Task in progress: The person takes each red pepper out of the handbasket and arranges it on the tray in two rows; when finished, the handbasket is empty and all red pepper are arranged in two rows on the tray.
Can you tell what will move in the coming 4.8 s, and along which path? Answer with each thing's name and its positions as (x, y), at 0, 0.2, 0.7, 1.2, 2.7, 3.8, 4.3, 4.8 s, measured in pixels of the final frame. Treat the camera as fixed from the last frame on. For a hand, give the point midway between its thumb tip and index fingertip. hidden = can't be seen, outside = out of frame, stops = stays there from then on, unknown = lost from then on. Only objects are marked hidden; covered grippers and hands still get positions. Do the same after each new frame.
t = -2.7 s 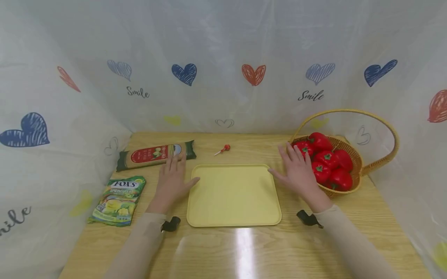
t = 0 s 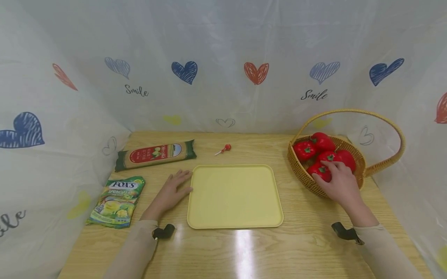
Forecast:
red bell pepper: (320, 172) (319, 172) (320, 171) (319, 169) (316, 163) (291, 167) (280, 168) (272, 169)
right hand: (318, 170) (318, 170) (319, 169) (318, 167) (314, 159) (288, 164) (277, 166) (268, 167)

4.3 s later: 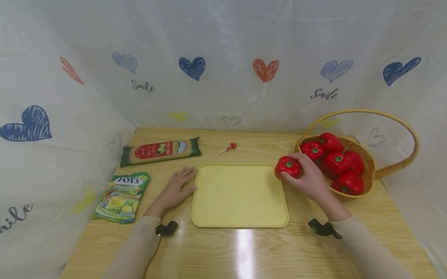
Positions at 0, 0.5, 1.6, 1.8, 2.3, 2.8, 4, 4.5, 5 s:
red bell pepper: (288, 168) (279, 169) (257, 168) (252, 169) (239, 170) (229, 169) (212, 167) stops
right hand: (284, 166) (275, 167) (252, 167) (247, 168) (233, 169) (222, 168) (205, 166) stops

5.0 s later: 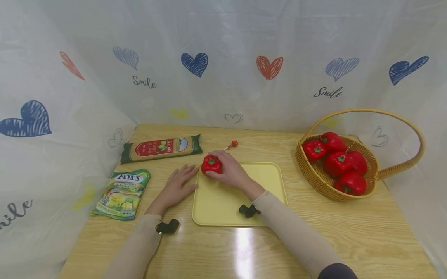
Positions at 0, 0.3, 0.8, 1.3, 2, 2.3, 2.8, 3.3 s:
right hand: (205, 164) (204, 165) (205, 164) (211, 162) (221, 162) (225, 162) (235, 163) (246, 164)

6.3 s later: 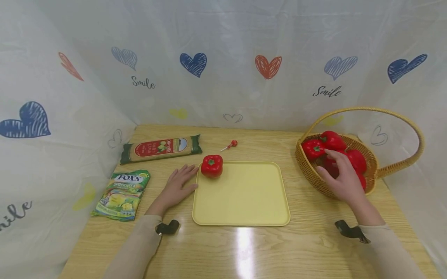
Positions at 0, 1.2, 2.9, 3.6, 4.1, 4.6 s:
right hand: (321, 160) (341, 155) (332, 158) stops

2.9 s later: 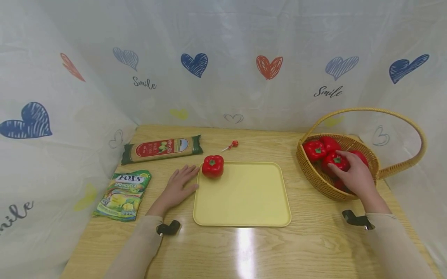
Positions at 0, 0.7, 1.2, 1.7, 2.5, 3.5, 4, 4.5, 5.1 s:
red bell pepper: (335, 164) (336, 163) (337, 164) (336, 164) (331, 165) (317, 170) (308, 172) (299, 173) (289, 174)
right hand: (333, 159) (336, 158) (337, 158) (336, 158) (332, 159) (315, 167) (305, 170) (296, 171) (286, 173)

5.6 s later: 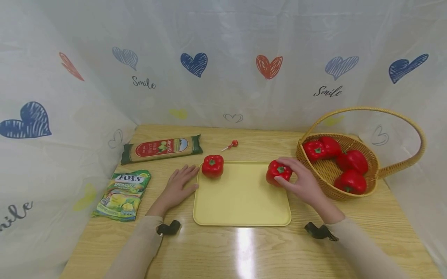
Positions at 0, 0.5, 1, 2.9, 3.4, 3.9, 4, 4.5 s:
red bell pepper: (279, 173) (268, 171) (259, 168) (245, 166) stops
right hand: (275, 171) (264, 170) (254, 167) (241, 162) (241, 162) (245, 163) (246, 162) (255, 162)

